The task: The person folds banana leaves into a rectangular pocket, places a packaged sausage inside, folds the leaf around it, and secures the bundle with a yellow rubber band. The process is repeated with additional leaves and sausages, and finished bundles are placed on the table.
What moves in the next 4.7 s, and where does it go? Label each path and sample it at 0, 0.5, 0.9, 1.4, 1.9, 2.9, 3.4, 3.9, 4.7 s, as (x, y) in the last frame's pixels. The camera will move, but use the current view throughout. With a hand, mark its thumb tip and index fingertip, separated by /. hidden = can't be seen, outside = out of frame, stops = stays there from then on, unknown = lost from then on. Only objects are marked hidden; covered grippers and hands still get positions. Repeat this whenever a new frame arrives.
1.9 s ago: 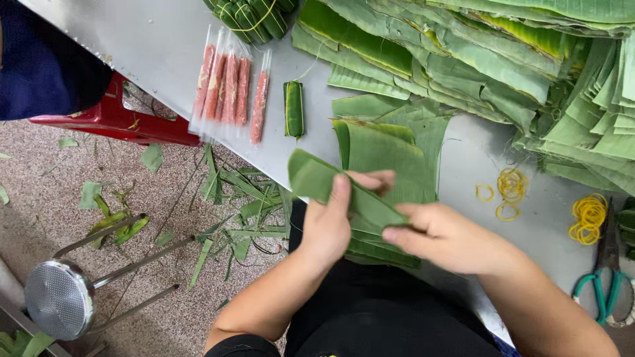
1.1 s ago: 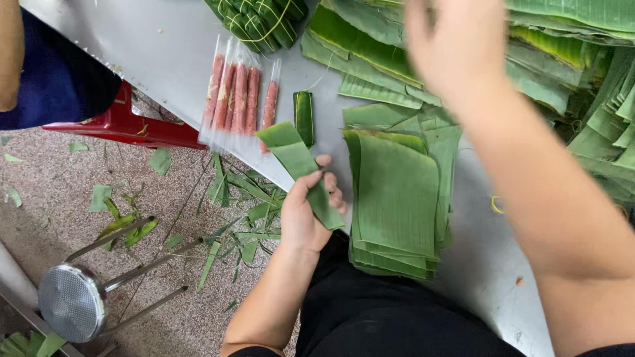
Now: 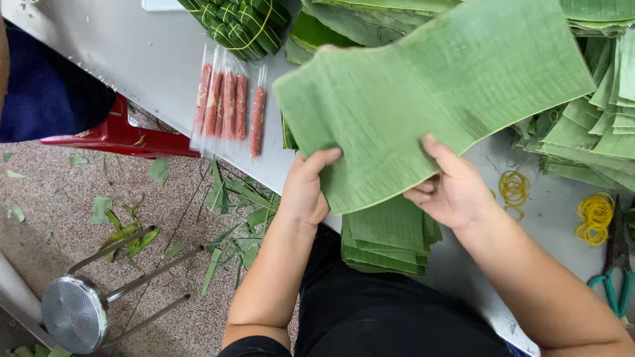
banana leaf strips forming a parcel: hidden hidden hidden hidden hidden (323, 158) (295, 170) (303, 100) (337, 68)
pale green banana leaf sheet: (427, 104) (251, 132) (361, 164) (396, 141) (331, 165) (352, 211) (359, 191) stops
large dark green banana leaf: hidden hidden hidden hidden hidden (506, 3) outside outside outside
left hand: (332, 150)/(339, 133) (255, 141)/(271, 136) (336, 173)/(341, 155) (304, 156)/(305, 148) (302, 166)/(303, 146) (344, 184)/(327, 154) (311, 170)/(316, 152) (288, 78)/(314, 63) (283, 29)/(297, 15)
right hand: (431, 143)/(408, 155) (510, 169)/(487, 168) (428, 171)/(412, 184) (420, 200)/(400, 212) (546, 155)/(491, 155) (329, 159)/(327, 126) unknown

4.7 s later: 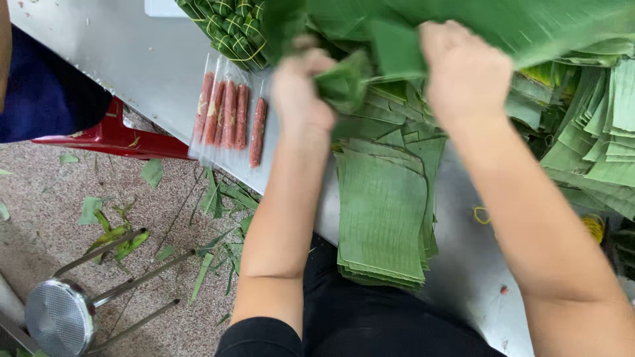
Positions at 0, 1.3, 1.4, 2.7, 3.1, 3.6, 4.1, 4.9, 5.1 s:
banana leaf strips forming a parcel: (342, 81) (391, 269) (384, 243) (391, 217) (390, 217) (394, 210) (392, 199) (386, 219) (387, 222)
large dark green banana leaf: (456, 25) (473, 56) stops
pink sausage in clear wrapper: (258, 132) (258, 132) (258, 132) (386, 234) (385, 235) hidden hidden hidden hidden
left hand: (292, 41)/(307, 28) (399, 269)/(390, 257) (379, 243)/(378, 225) (356, 234)/(355, 239) (370, 250)/(373, 230) (380, 227)/(389, 213) (382, 221)/(387, 206) (379, 226)/(380, 214) (378, 238)/(380, 221)
right hand: (446, 58)/(432, 32) (396, 248)/(402, 237) (399, 241)/(393, 227) (419, 231)/(428, 244) (399, 253)/(401, 233) (399, 232)/(401, 215) (400, 214)/(397, 197) (393, 236)/(397, 217) (392, 242)/(393, 220)

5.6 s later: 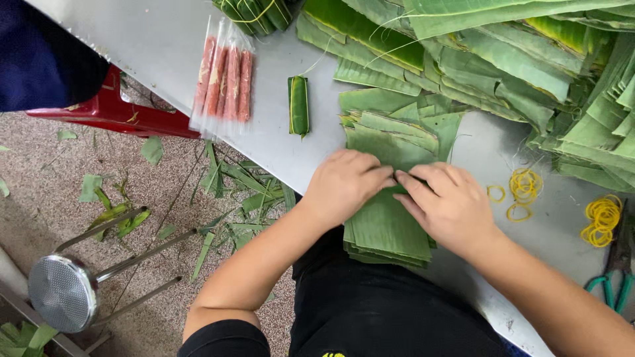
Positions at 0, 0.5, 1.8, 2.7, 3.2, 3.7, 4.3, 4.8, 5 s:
banana leaf strips forming a parcel: (393, 178) (387, 146) (407, 213) (412, 225) (422, 238) (420, 234) (400, 213) (411, 169) (421, 180)
yellow rubber band: (496, 193) (496, 193) (496, 193) (496, 193) (496, 193) (495, 194) (427, 209) (438, 197) (499, 157)
left hand: (390, 193)/(388, 175) (382, 162)/(386, 127) (398, 259)/(399, 172) (410, 261)/(410, 193) (409, 261)/(431, 204) (417, 274)/(414, 192) (395, 260)/(416, 178) (393, 201)/(434, 144) (415, 194)/(445, 139)
right hand: (399, 197)/(399, 175) (398, 162)/(398, 135) (412, 251)/(407, 197) (418, 237)/(420, 199) (442, 217)/(434, 206) (492, 197)/(493, 188) (435, 221)/(432, 202) (442, 206)/(441, 198) (516, 157)/(499, 170)

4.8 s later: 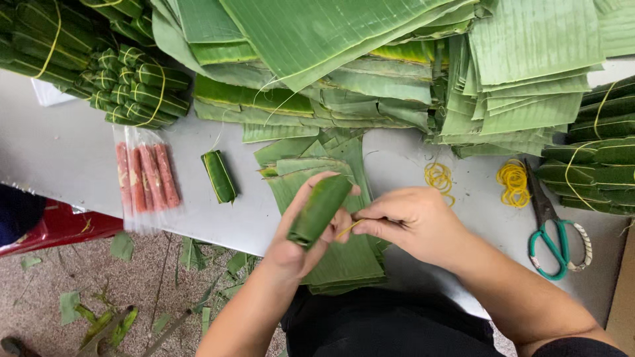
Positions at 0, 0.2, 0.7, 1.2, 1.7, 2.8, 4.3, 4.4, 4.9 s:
banana leaf strips forming a parcel: (319, 210) (326, 220) (333, 183) (263, 177) (320, 217) (196, 200) hidden hidden (193, 194)
yellow rubber band: (351, 226) (379, 179) (343, 176) (301, 221) (326, 227) (190, 203) hidden hidden hidden
dark banana leaf pieces forming a parcel: hidden hidden hidden hidden hidden hidden (215, 172) (246, 173) (242, 189)
left hand: (295, 257)/(337, 177) (304, 248)/(342, 171) (340, 221)/(316, 148) (266, 206)/(277, 163) (340, 253)/(279, 195) (220, 205)/(169, 186) (219, 208)/(218, 190) (245, 207)/(244, 189) (259, 199)/(281, 186)
right hand: (365, 228)/(363, 221) (400, 169)/(392, 184) (384, 225)/(368, 206) (350, 277)/(341, 266) (347, 247)/(325, 229) (328, 32)/(331, 21) (287, 113)/(287, 63) (287, 154)/(281, 130) (333, 215)/(322, 229)

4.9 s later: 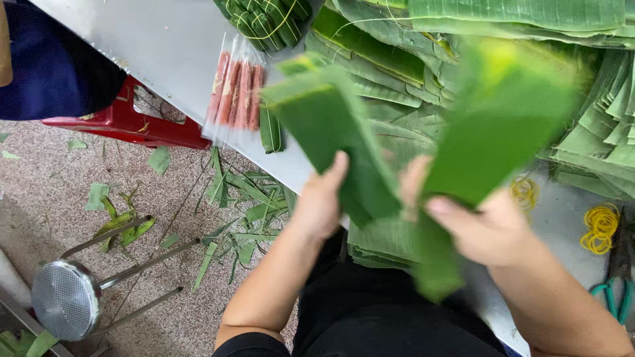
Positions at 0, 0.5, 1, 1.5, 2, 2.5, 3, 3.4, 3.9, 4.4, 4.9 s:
pink sausage in clear wrapper: (244, 95) (244, 95) (244, 95) (244, 95) (251, 78) (387, 208) (395, 207) hidden hidden hidden hidden
dark banana leaf pieces forming a parcel: (332, 139) (392, 240) (389, 243) (388, 207) (390, 194) (392, 193) (394, 193) (396, 192) (389, 181) (387, 210) (397, 201)
left hand: (341, 156)/(360, 153) (373, 197)/(394, 196) (410, 241)/(412, 230) (354, 197)/(350, 178) (263, 95)/(250, 93) (354, 206)/(362, 205) (385, 237)/(383, 211) (386, 214)/(389, 200) (388, 234)/(393, 220) (375, 251)/(387, 231) (390, 212)/(388, 201)
right hand: (440, 195)/(416, 204) (400, 249)/(385, 227) (394, 222)/(396, 207) (412, 221)/(405, 207) (370, 240)/(369, 207) (413, 215)/(413, 227) (410, 235)/(404, 211) (402, 215)/(402, 197) (411, 195)/(405, 174) (408, 254)/(401, 209) (405, 227)/(403, 203)

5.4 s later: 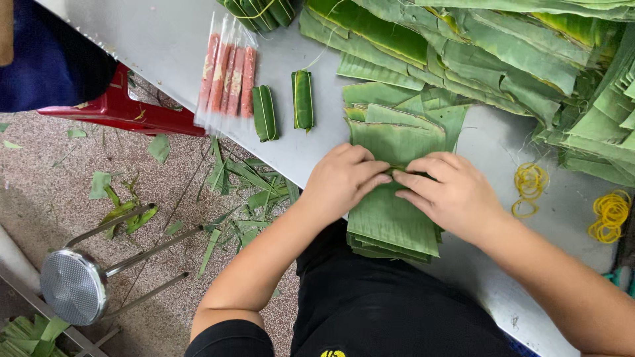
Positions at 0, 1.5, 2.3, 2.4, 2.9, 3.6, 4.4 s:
dark banana leaf pieces forming a parcel: (393, 173) (392, 212) (402, 238) (403, 239) (410, 242) (425, 233) (410, 251)
yellow rubber band: hidden (520, 208) (520, 208) (520, 208) (520, 208) (481, 203) (442, 198)
left hand: (387, 188)/(385, 172) (393, 228)/(392, 180) (391, 251)/(406, 206) (385, 244)/(417, 215) (393, 274)/(410, 200) (422, 269)/(424, 194) (399, 291)/(411, 190)
right hand: (401, 192)/(397, 172) (399, 252)/(395, 194) (393, 249)/(384, 240) (388, 247)/(385, 235) (428, 210)/(412, 204) (503, 184)/(504, 177) (458, 193)/(442, 198)

